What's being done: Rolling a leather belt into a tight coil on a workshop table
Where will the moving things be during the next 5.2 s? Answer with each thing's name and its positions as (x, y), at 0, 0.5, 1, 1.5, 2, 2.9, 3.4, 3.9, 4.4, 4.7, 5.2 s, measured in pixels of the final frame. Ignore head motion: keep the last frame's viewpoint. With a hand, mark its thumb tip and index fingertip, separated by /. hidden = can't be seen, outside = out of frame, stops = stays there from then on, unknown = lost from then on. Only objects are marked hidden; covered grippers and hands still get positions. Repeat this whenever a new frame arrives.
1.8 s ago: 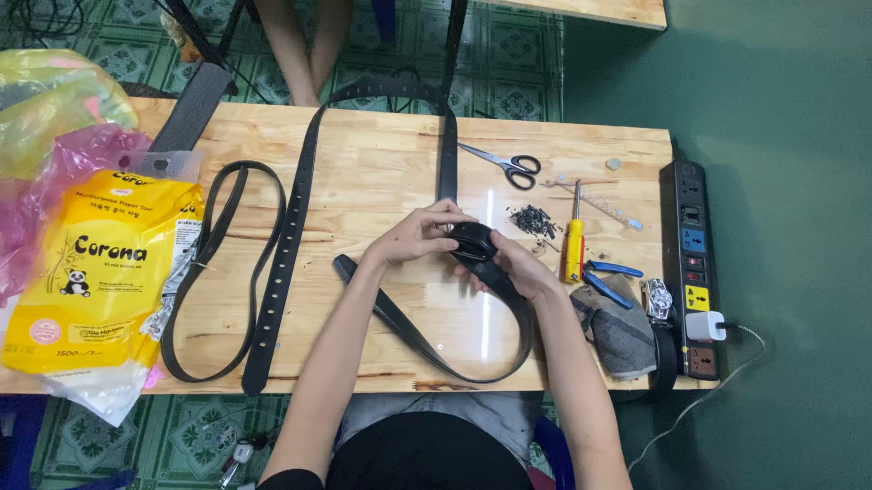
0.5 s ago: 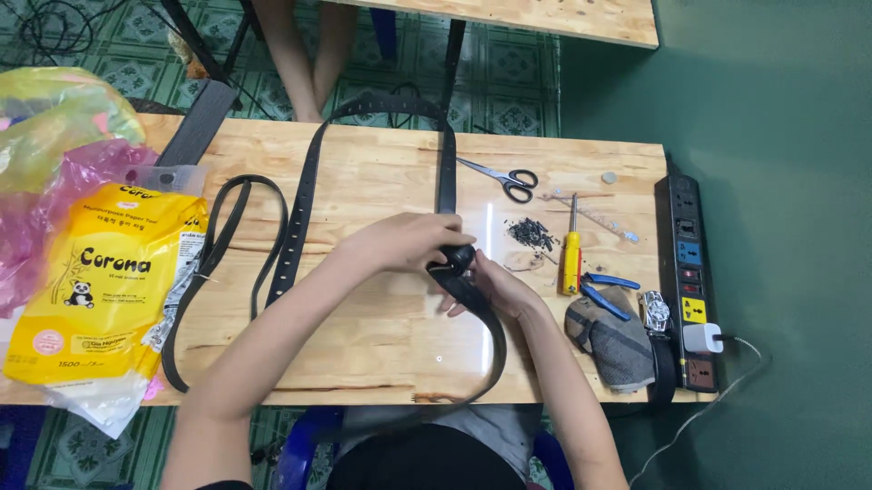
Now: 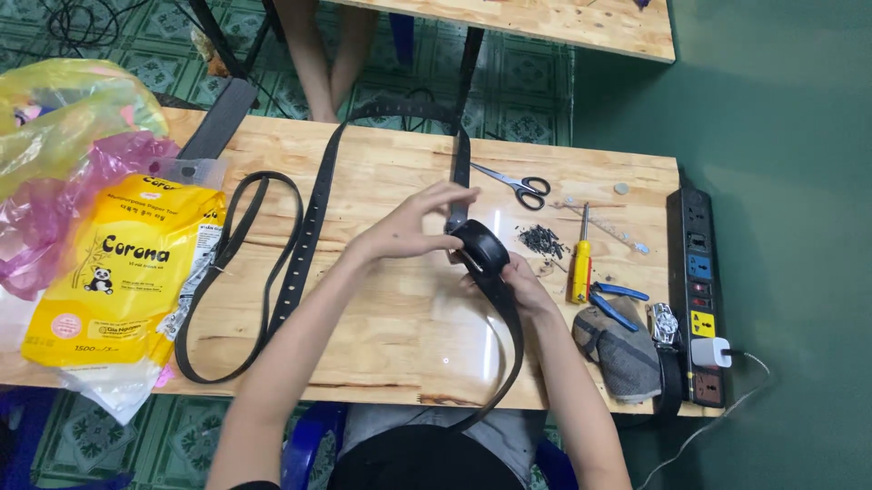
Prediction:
black leather belt: (481, 249) (467, 242) (465, 248) (464, 258) (471, 242) (470, 269) (483, 255) (468, 250) (480, 239) (473, 239) (471, 254)
left hand: (465, 251)/(479, 195) (448, 239)/(454, 218) (448, 242)/(454, 224) (448, 250)/(461, 226) (461, 260)/(466, 235) (462, 264)/(480, 242) (466, 258)/(472, 225) (450, 240)/(459, 217) (471, 262)/(475, 235) (457, 247)/(464, 225) (454, 239)/(472, 222)
right hand: (501, 269)/(473, 255) (489, 256)/(463, 262) (485, 253)/(452, 271) (473, 273)/(465, 279) (479, 258)/(467, 273) (492, 256)/(449, 272) (516, 269)/(473, 261) (481, 269)/(466, 282) (486, 261)/(471, 272) (495, 263)/(458, 279) (514, 251)/(455, 282)

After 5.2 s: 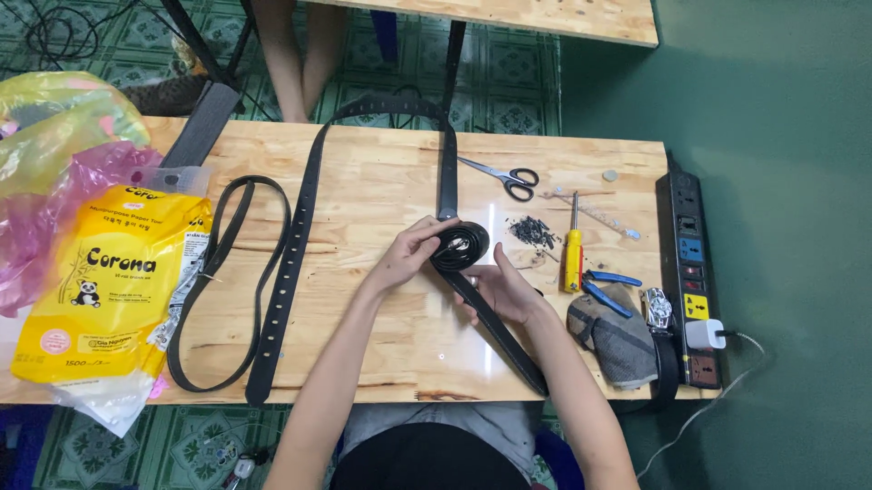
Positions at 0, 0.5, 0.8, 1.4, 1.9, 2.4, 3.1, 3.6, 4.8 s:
black leather belt: (459, 248) (458, 255) (458, 252) (464, 241) (460, 233) (454, 243) (464, 270) (471, 258) (456, 246)
left hand: (441, 234)/(457, 216) (443, 236)/(464, 224) (441, 231)/(457, 223) (436, 230)/(446, 208) (436, 232)/(444, 222) (432, 230)/(443, 217) (456, 248)/(478, 241) (455, 253)/(460, 218) (431, 239)/(434, 222)
right hand: (502, 243)/(445, 277) (490, 243)/(448, 276) (489, 245)/(447, 277) (486, 257)/(458, 265) (486, 250)/(442, 257) (487, 251)/(449, 277) (493, 250)/(443, 285) (499, 267)/(467, 256) (485, 248)/(469, 264)

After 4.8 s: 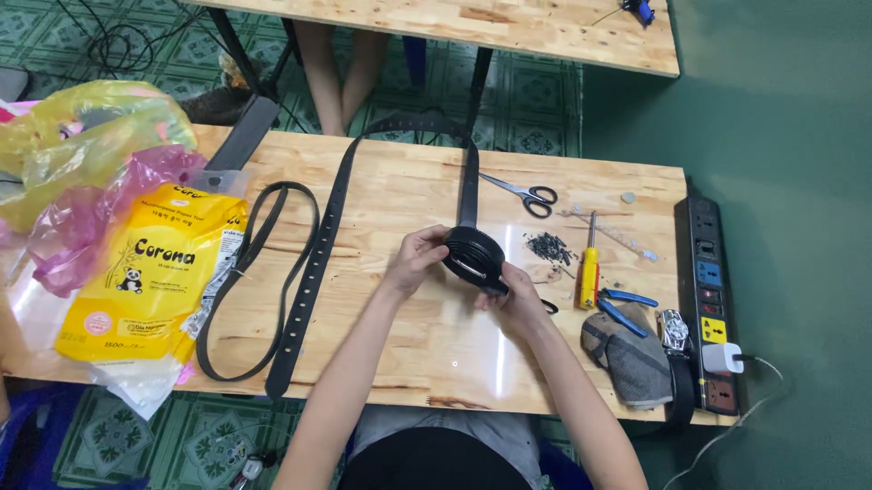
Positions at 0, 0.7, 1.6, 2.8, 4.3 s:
left hand: (451, 248)/(454, 232) (465, 258)/(466, 241) (470, 260)/(468, 235) (469, 258)/(472, 223) (440, 240)/(441, 260)
right hand: (502, 259)/(486, 274) (504, 259)/(490, 268) (524, 246)/(498, 257) (512, 248)/(496, 263) (491, 263)/(478, 270)

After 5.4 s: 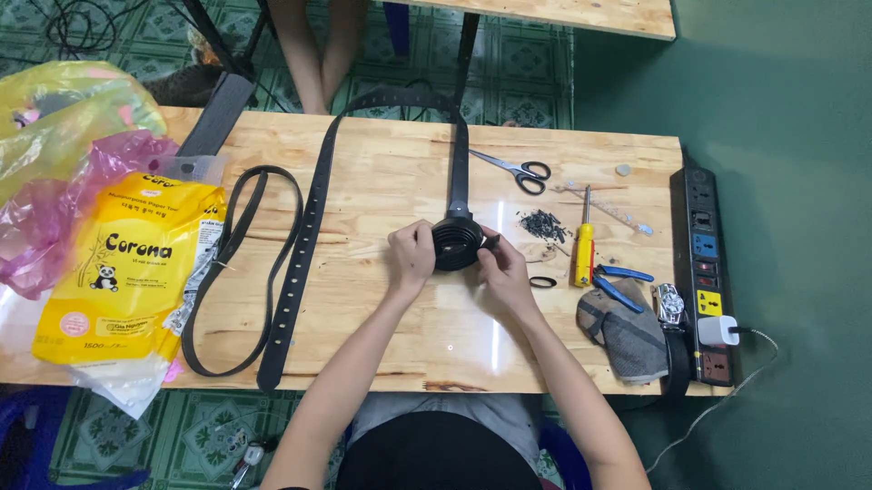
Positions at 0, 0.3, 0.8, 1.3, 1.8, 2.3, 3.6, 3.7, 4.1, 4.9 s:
black leather belt: (456, 244) (467, 250) (475, 264) (486, 264) (483, 266) (489, 268) (447, 228) (438, 222) (442, 225) (449, 233)
left hand: (423, 229)/(434, 242) (433, 232)/(443, 248) (452, 244)/(456, 259) (463, 249)/(464, 257) (461, 248)/(463, 258) (483, 252)/(477, 250) (468, 236)/(450, 198) (451, 223)/(437, 201) (450, 216)/(443, 214) (463, 227)/(459, 209)
right hand: (482, 252)/(476, 229) (494, 247)/(483, 219) (497, 239)/(496, 265) (510, 240)/(510, 264) (509, 241)/(506, 266) (516, 244)/(513, 269) (483, 263)/(509, 255) (467, 279)/(487, 257) (447, 272)/(438, 267) (461, 268)/(459, 268)

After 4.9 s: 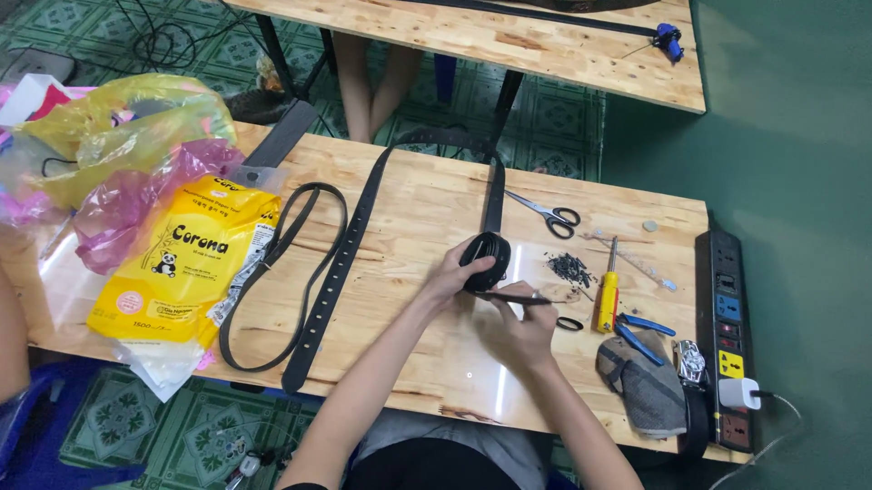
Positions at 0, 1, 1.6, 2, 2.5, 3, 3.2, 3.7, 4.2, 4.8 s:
black leather belt: (485, 261) (496, 273) (497, 280) (493, 284) (492, 284) (493, 284) (493, 285) (501, 286) (502, 292) (487, 305)
left hand: (498, 258)/(495, 242) (504, 303)/(509, 244) (495, 308)/(512, 256) (493, 311)/(510, 262) (494, 314)/(509, 262) (494, 317)/(510, 257) (495, 313)/(503, 258) (515, 313)/(519, 261) (514, 317)/(519, 268) (507, 275)/(514, 275)
right hand: (493, 295)/(492, 295) (505, 291)/(537, 295) (493, 306)/(520, 265) (486, 309)/(511, 268) (485, 309)/(514, 270) (487, 311)/(514, 270) (479, 319)/(513, 265) (473, 308)/(524, 261) (474, 307)/(520, 267) (464, 320)/(500, 273)

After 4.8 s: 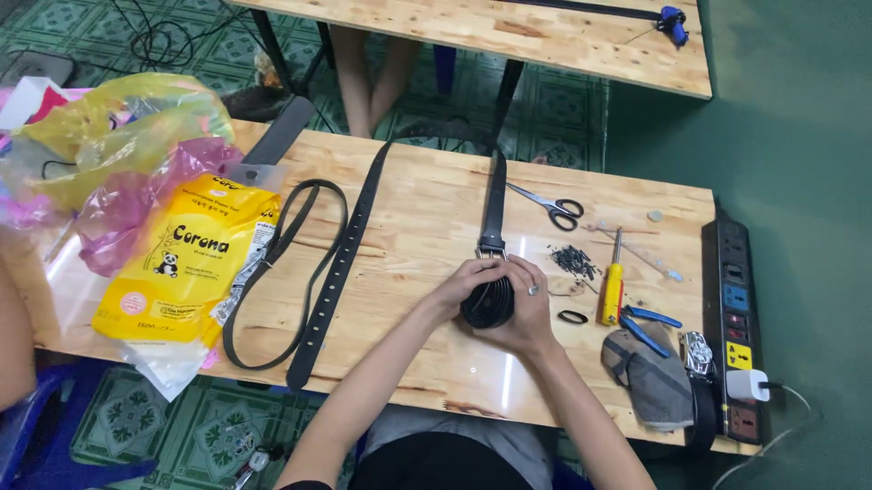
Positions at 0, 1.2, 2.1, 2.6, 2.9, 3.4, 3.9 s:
black leather belt: (488, 299) (518, 275) (501, 268) (449, 222) stops
left hand: (507, 268)/(515, 269) (519, 321)/(520, 234) (515, 297)/(502, 230) (463, 240)/(444, 200) (468, 240)/(450, 203) stops
right hand: (465, 315)/(500, 268) (491, 305)/(552, 246) (478, 301)/(537, 237) (471, 322)/(481, 261) (376, 422)/(347, 390) (313, 453)/(344, 423) (320, 448)/(344, 430)

